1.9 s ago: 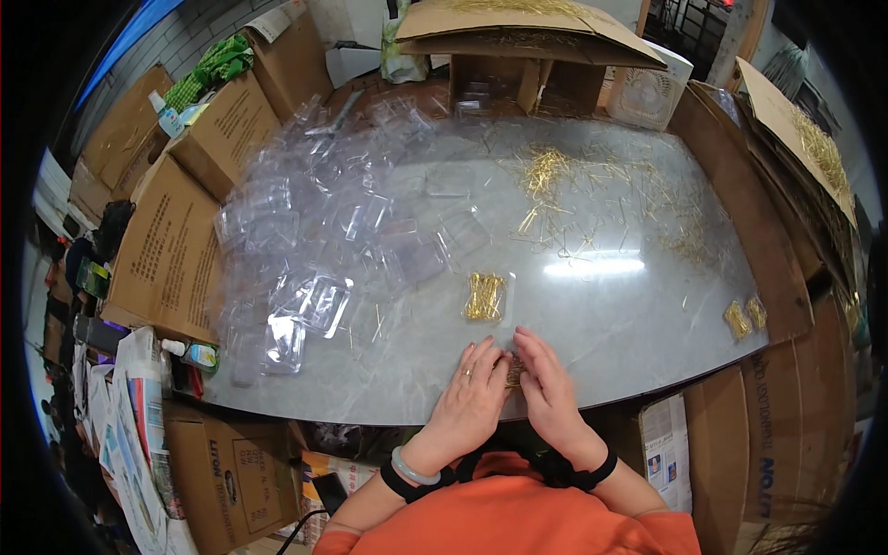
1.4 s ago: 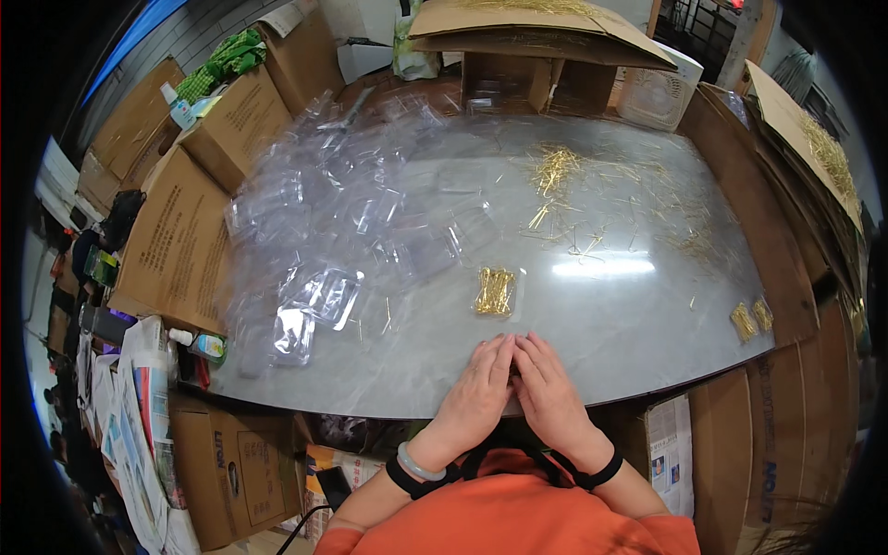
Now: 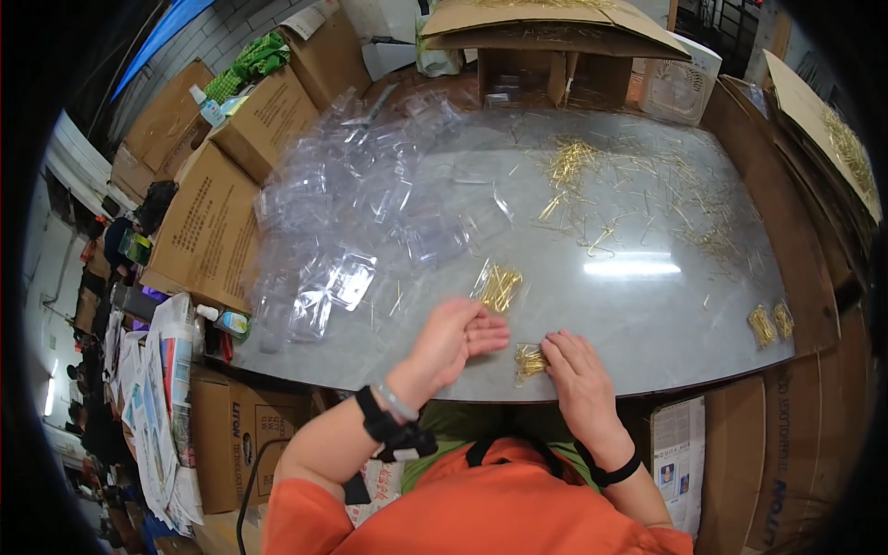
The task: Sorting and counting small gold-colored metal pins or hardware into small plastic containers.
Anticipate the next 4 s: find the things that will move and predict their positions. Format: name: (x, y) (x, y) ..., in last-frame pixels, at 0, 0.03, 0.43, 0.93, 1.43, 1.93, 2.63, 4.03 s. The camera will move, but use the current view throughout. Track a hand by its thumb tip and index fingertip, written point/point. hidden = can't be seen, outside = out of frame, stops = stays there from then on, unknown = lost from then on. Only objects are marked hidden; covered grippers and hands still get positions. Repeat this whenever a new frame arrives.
clear plastic tray of gold pins: (499, 287) (498, 292) (521, 344) (497, 441) (504, 429) (493, 432) (510, 376) (515, 375)
small bunch of gold pins: (529, 361) (529, 360) (531, 364) (527, 359) (503, 398) hidden hidden hidden
left hand: (475, 302)/(484, 314) (473, 307)/(483, 320) (484, 357)/(493, 366) (464, 429)/(467, 443) (481, 412)/(483, 421) (476, 415)/(479, 426) (512, 404)/(500, 358) (513, 399)/(508, 362)
right hand: (554, 367)/(548, 342) (555, 367)/(548, 342) (556, 367)/(549, 341) (553, 367)/(546, 343) (528, 407)/(521, 384) (515, 440)/(509, 420) (524, 400)/(537, 365) (532, 360)/(526, 332)

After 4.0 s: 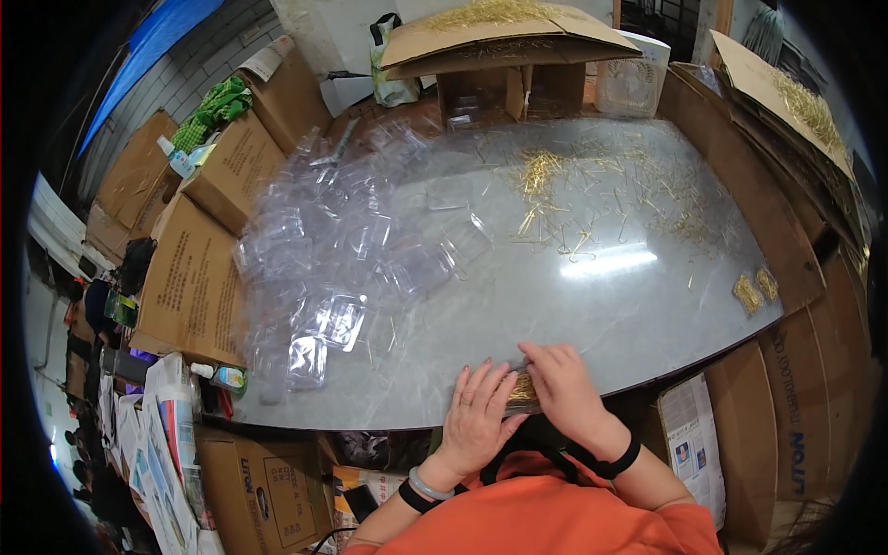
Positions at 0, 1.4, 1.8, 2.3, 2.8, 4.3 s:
clear plastic tray of gold pins: (520, 388) (533, 378) (534, 376) (535, 376) (525, 376) (535, 359)
left hand: (522, 412)/(511, 378) (541, 409)/(520, 361) (541, 409)/(522, 361) (539, 408)/(520, 362) (535, 405)/(511, 362) (530, 395)/(520, 356)
right hand: (534, 371)/(524, 346) (545, 345)/(552, 344) (544, 342)/(552, 340) (544, 342)/(551, 340) (540, 368)/(538, 339) (562, 368)/(562, 341)

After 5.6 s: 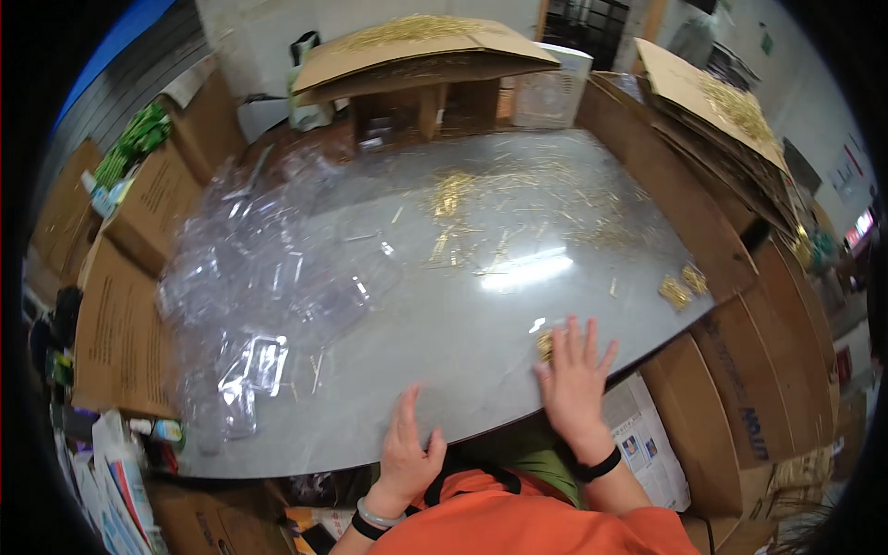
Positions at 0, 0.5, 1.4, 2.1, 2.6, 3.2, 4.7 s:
clear plastic tray of gold pins: (547, 343) (655, 301) (661, 310) stops
left hand: (434, 433)/(408, 387) (438, 430)/(427, 393) (450, 428)/(440, 400) (448, 417)/(437, 391) (451, 415)/(439, 390) (486, 429)/(482, 392) (502, 418)/(478, 380)
right hand: (540, 366)/(558, 330) (638, 312)/(670, 289) (460, 231)/(430, 221) (506, 192)/(495, 186) (539, 283)/(513, 271) (511, 203)/(503, 196) (496, 211)/(492, 211)

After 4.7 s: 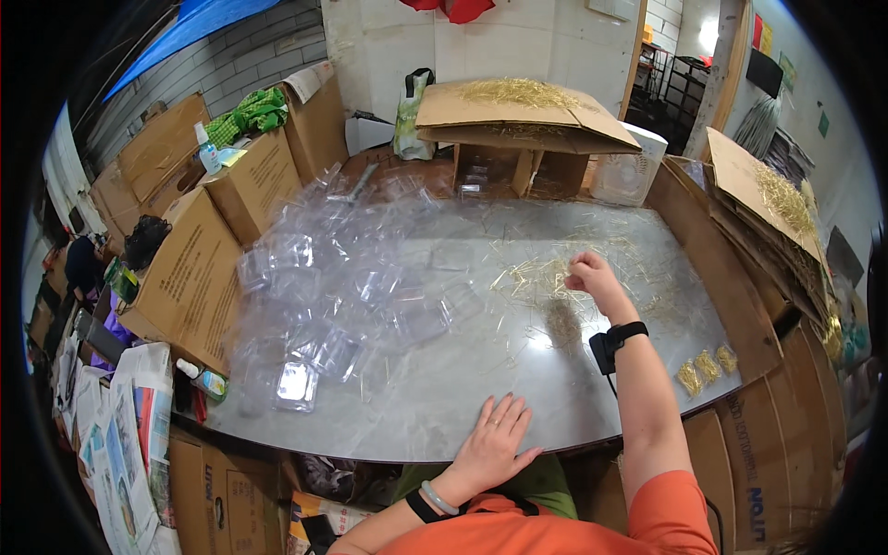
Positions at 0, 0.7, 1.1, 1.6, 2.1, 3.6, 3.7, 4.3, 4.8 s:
bunch of loose gold pins: (566, 282) (569, 373) (529, 360) (522, 386) (511, 394) (522, 398) stops
left hand: (538, 449)/(526, 411) (540, 450)/(526, 412) (534, 448)/(521, 405) (499, 438)/(453, 376) (527, 431)/(499, 379) (527, 431)/(512, 384) stops
right hand: (567, 271)/(564, 270) (550, 417)/(568, 374) (527, 397)/(535, 366) (550, 409)/(562, 379) (543, 362)/(529, 345) (547, 338)/(541, 327) (546, 341)/(541, 331) (551, 338)/(544, 333) (571, 329)/(570, 326)

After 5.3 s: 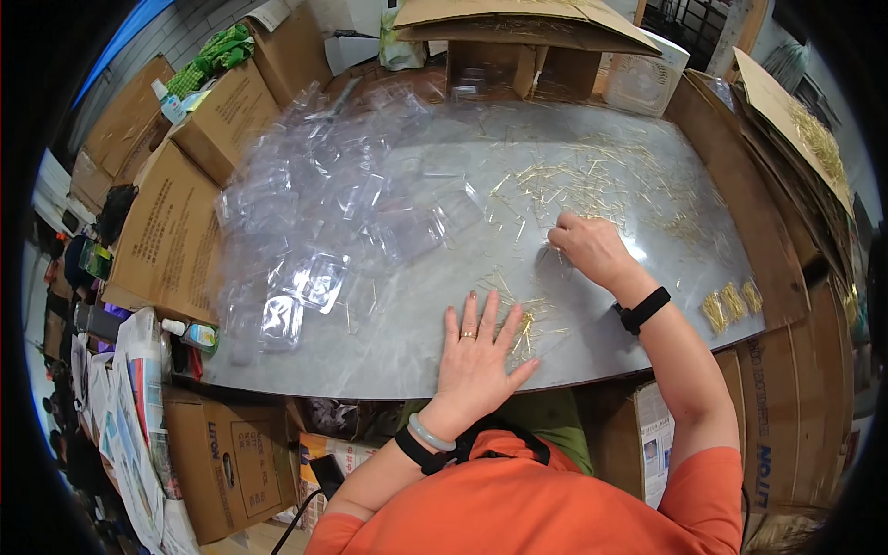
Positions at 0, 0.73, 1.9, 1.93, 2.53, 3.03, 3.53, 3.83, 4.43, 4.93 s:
bunch of loose gold pins: (524, 329) (532, 330) (534, 339) (533, 339) (525, 337) (529, 342) (521, 341) (507, 345) (487, 349) (496, 342)
left hand: (533, 360)/(516, 305) (519, 364)/(516, 314) (510, 379)/(499, 311) (509, 379)/(497, 310) (507, 376)/(490, 304) (520, 378)/(505, 319) (515, 367)/(510, 319) (509, 367)/(497, 313) (480, 365)/(476, 324) (484, 357)/(484, 320)
right hand: (563, 242)/(563, 242) (546, 265)/(549, 252) (568, 410)/(564, 406) (569, 419)/(566, 415) (535, 355)/(530, 305) (559, 344)/(559, 312) (527, 371)/(526, 308) (514, 370)/(514, 325) (505, 370)/(495, 341) (508, 363)/(501, 325)

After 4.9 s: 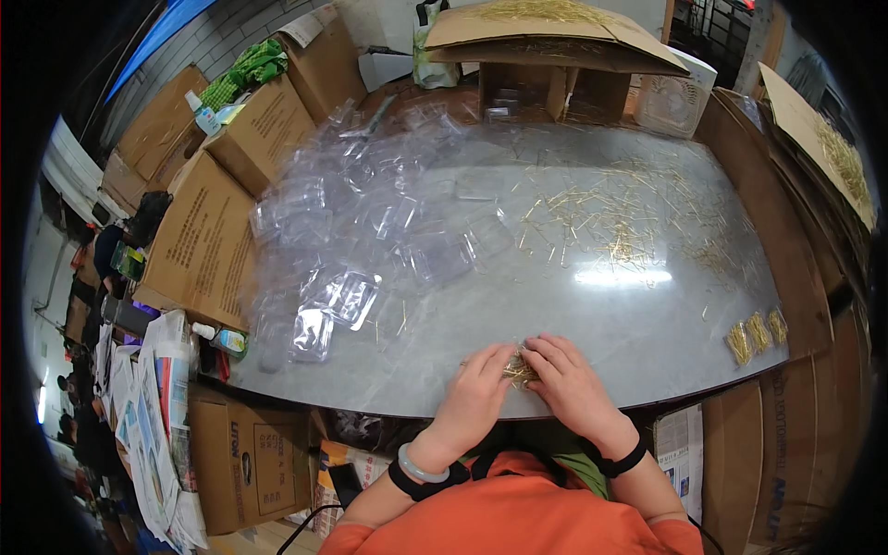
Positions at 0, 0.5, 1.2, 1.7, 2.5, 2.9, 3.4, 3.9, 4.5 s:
bunch of loose gold pins: (519, 369) (518, 372) (532, 372) (539, 373) (561, 368) (550, 370) (549, 370) (532, 373) (536, 358)
left hand: (508, 381)/(510, 345) (508, 384)/(512, 354) (522, 384)/(521, 367) (527, 392)/(524, 370) (551, 393)/(554, 347) (538, 392)/(545, 354) (529, 391)/(542, 351) (523, 387)/(527, 336) (485, 361)/(482, 324)
right hand: (531, 388)/(526, 351) (536, 392)/(527, 367) (543, 387)/(534, 356) (548, 383)/(542, 353) (571, 396)/(579, 343) (568, 388)/(571, 347) (567, 382)/(566, 339) (539, 388)/(537, 356) (561, 371)/(555, 349)

